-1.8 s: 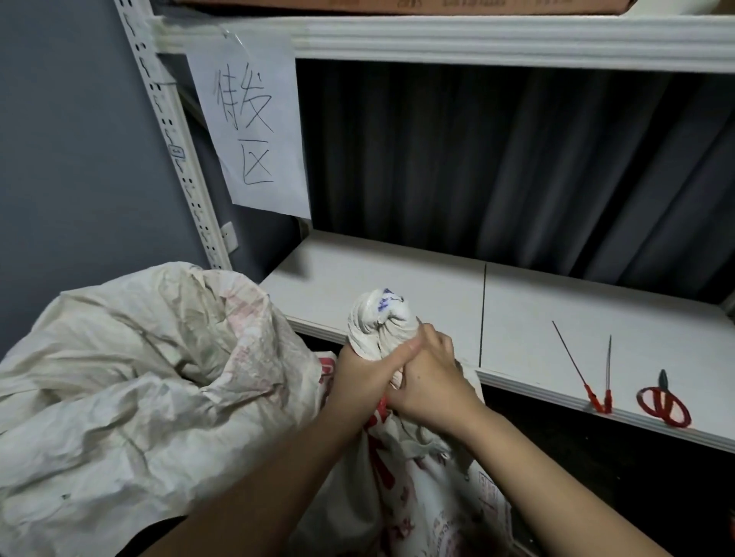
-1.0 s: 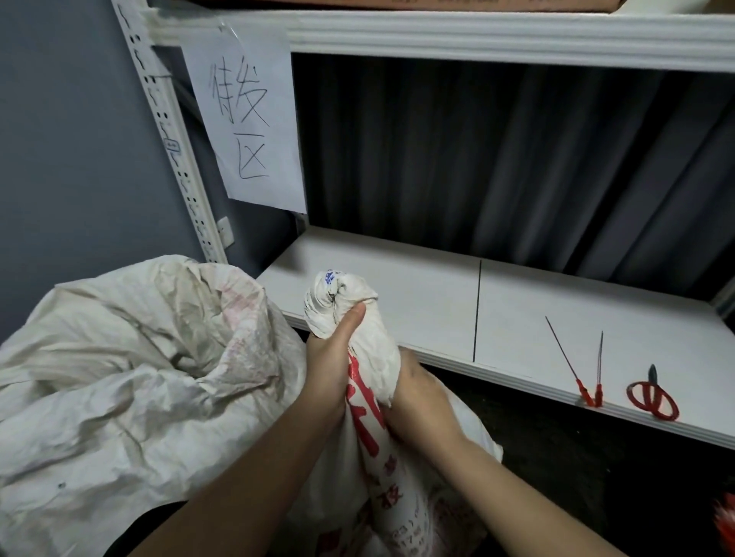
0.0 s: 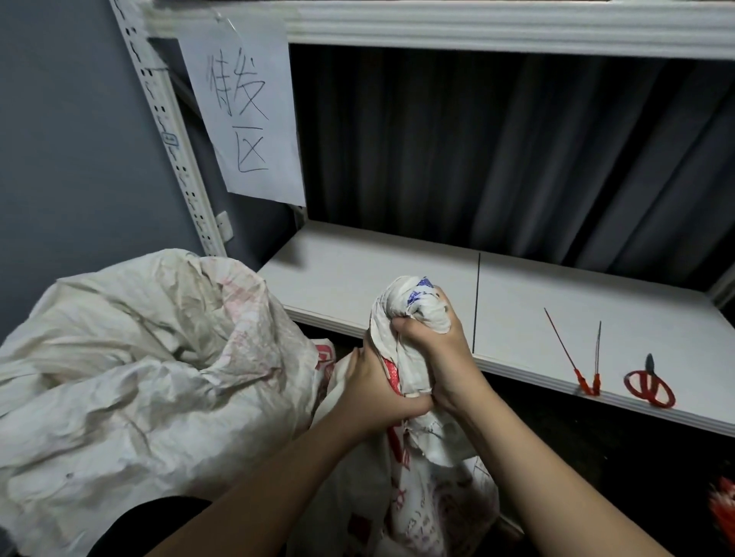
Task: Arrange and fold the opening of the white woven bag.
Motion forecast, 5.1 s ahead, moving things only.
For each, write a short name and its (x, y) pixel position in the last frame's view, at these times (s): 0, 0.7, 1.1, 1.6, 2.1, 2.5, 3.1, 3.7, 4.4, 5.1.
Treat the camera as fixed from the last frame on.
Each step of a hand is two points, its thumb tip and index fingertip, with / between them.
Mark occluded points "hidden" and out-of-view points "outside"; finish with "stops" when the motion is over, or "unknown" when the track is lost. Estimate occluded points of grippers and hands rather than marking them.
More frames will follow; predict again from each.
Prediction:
white woven bag with red lettering: (408, 454) (419, 432) (412, 441) (394, 449) (408, 449) (403, 468) (403, 491) (416, 488) (417, 486) (421, 474)
left hand: (433, 392)/(392, 320) (449, 338)/(443, 318) (431, 359)/(430, 332) (388, 357)/(388, 339) (425, 346)/(424, 324) (437, 376)/(399, 353) (418, 425)/(395, 404) (428, 442)/(381, 402) (424, 427)/(382, 390) (422, 418)/(392, 369)
right hand: (392, 327)/(397, 298) (416, 287)/(415, 268) (425, 275)/(430, 291) (365, 418)/(392, 328) (397, 390)/(401, 366) (399, 409)/(398, 397) (393, 455)/(395, 422) (403, 380)/(409, 346) (413, 367)/(431, 331) (466, 374)/(510, 356)

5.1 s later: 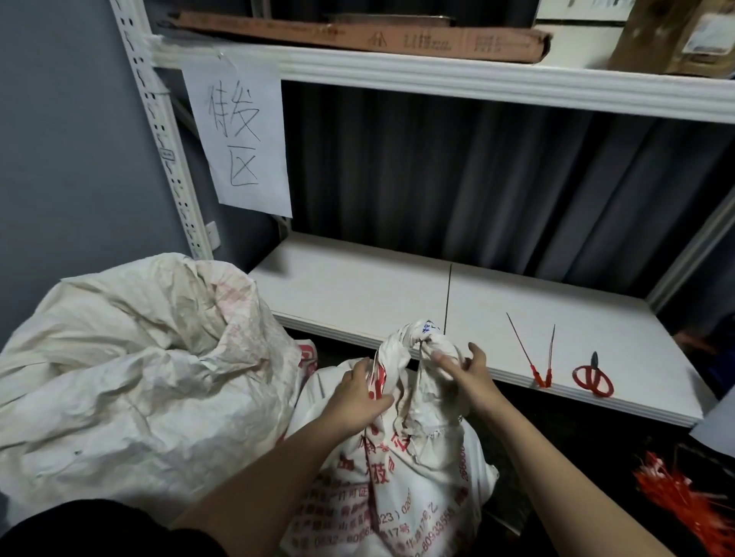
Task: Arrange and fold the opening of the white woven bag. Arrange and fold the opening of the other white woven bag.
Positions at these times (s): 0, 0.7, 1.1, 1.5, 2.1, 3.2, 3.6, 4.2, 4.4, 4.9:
white woven bag with red lettering: (393, 454) (394, 450) (395, 450) (262, 416) stops
white woven bag with green lettering: (155, 385) (155, 385) (155, 385) (155, 385) (169, 413) (170, 385) (180, 387) (185, 376) (197, 372) (192, 357)
left hand: (392, 396)/(367, 358) (388, 404)/(370, 362) (384, 371)/(361, 346) (322, 323)/(322, 326) (209, 368)/(189, 321) (169, 244)/(159, 267) (193, 276)/(201, 249) (194, 231)/(184, 201) (213, 259)/(207, 254) (141, 157)/(138, 149)
right hand: (427, 357)/(466, 345) (406, 392)/(420, 387) (447, 344)/(467, 348) (407, 304)/(403, 306) (209, 352)/(252, 327) (270, 326)/(275, 341) (252, 257)/(257, 275) (258, 212)/(245, 191) (252, 211)/(233, 198) (233, 201)/(251, 182)

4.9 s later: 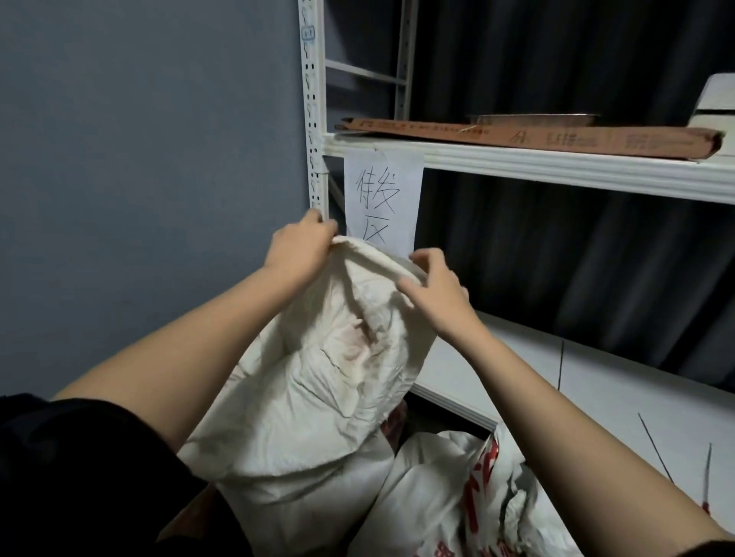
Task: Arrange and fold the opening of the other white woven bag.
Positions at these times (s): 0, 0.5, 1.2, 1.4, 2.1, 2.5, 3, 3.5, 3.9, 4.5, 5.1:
white woven bag with green lettering: (316, 396) (311, 400) (311, 404) (314, 403) (308, 396) (316, 391) (314, 390) (323, 394) (312, 381) (334, 398) (314, 368)
left hand: (328, 238)/(325, 231) (308, 345)/(324, 306) (319, 271)/(333, 279) (322, 330)/(332, 328) (335, 220)/(316, 203) (267, 344)/(279, 323) (261, 235)/(224, 245) (221, 275)/(199, 271) (240, 228)/(217, 210) (220, 341)/(216, 328) (195, 162)/(195, 147)
right hand: (394, 280)/(404, 263) (392, 277)/(363, 270) (411, 271)/(390, 259) (411, 277)/(389, 264) (344, 239)/(357, 215) (382, 219)/(367, 218) (414, 234)/(402, 232) (441, 226)/(431, 225) (321, 240)/(328, 169) (329, 233)/(318, 226) (275, 216)/(296, 160)

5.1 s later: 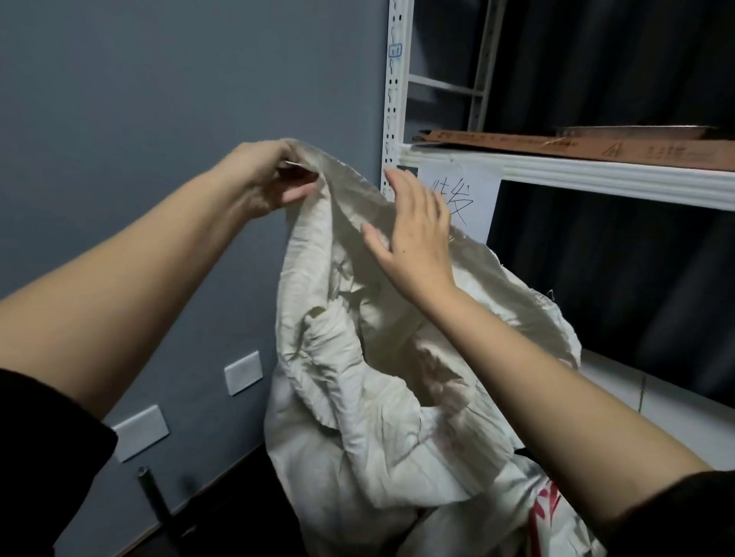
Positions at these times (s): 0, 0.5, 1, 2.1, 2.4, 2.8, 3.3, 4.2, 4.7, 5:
white woven bag with green lettering: (385, 368) (401, 368) (405, 348) (412, 374) (401, 349) (408, 340) (401, 339) (393, 338) (383, 331) (397, 320)
left hand: (302, 171)/(307, 158) (341, 163)/(320, 152) (350, 145)/(324, 145) (380, 259)/(389, 260) (335, 199)/(333, 207) (334, 187)/(323, 205) (333, 196)/(330, 201) (353, 203)/(349, 213) (312, 191)/(308, 203) (324, 198)/(317, 208)
right hand: (367, 221)/(390, 171) (295, 285)/(348, 266) (336, 259)/(344, 242) (418, 193)/(422, 209) (439, 228)/(470, 251) (450, 145)/(472, 153) (421, 180)/(460, 134) (502, 164)/(499, 168) (460, 255)/(467, 273) (478, 136)/(497, 161)

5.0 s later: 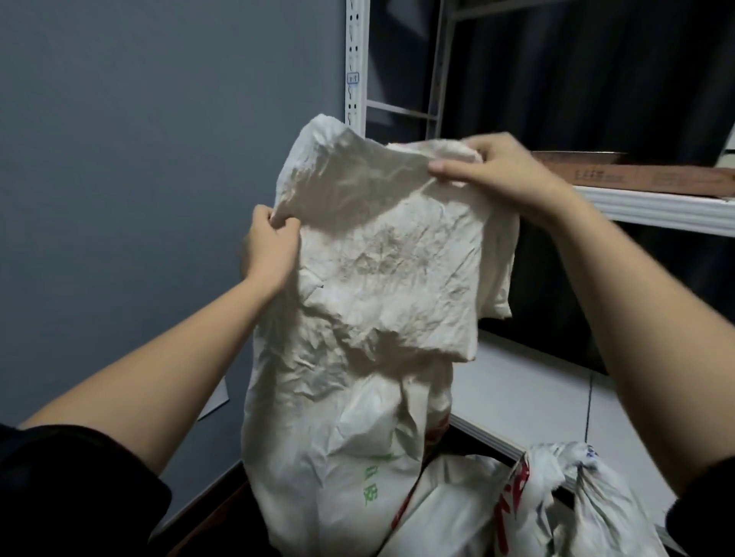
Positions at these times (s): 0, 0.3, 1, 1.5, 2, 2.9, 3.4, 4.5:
white woven bag with green lettering: (362, 333) (370, 324) (351, 329) (343, 330) (361, 317) (358, 332) (384, 348) (402, 364)
left hand: (288, 219)/(281, 228) (344, 172)/(321, 166) (293, 158)/(286, 151) (253, 158)/(251, 152) (265, 156)/(234, 157) (319, 181)/(288, 172) (374, 239)/(342, 217) (359, 328)/(337, 269)
right hand: (426, 163)/(445, 185) (426, 81)/(451, 125) (462, 259)/(461, 236) (465, 231)/(460, 242) (546, 110)/(523, 108) (471, 128)/(470, 102) (425, 166)/(454, 191) (450, 214)/(441, 215)

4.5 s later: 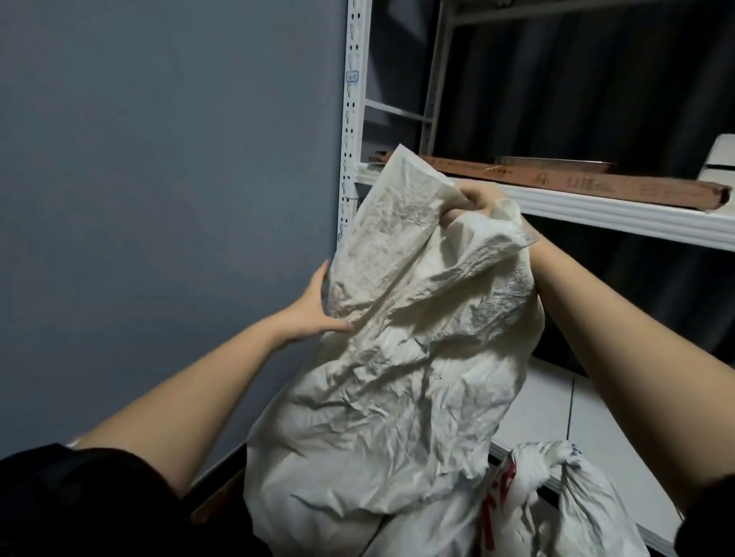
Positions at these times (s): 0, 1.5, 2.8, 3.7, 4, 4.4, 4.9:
white woven bag with green lettering: (396, 362) (377, 324) (381, 328) (385, 344) (378, 335) (367, 337) (382, 337)
left hand: (354, 325)/(333, 266) (290, 249)/(294, 247) (266, 255)/(280, 256) (376, 291)/(348, 275) (349, 295)/(346, 270) (330, 294)/(325, 268) (369, 309)/(357, 278)
right hand: (449, 215)/(439, 216) (394, 188)/(397, 211) (388, 189)/(387, 181) (350, 141)/(365, 149) (354, 137)/(360, 140) (421, 248)/(405, 217) (396, 122)/(406, 141)

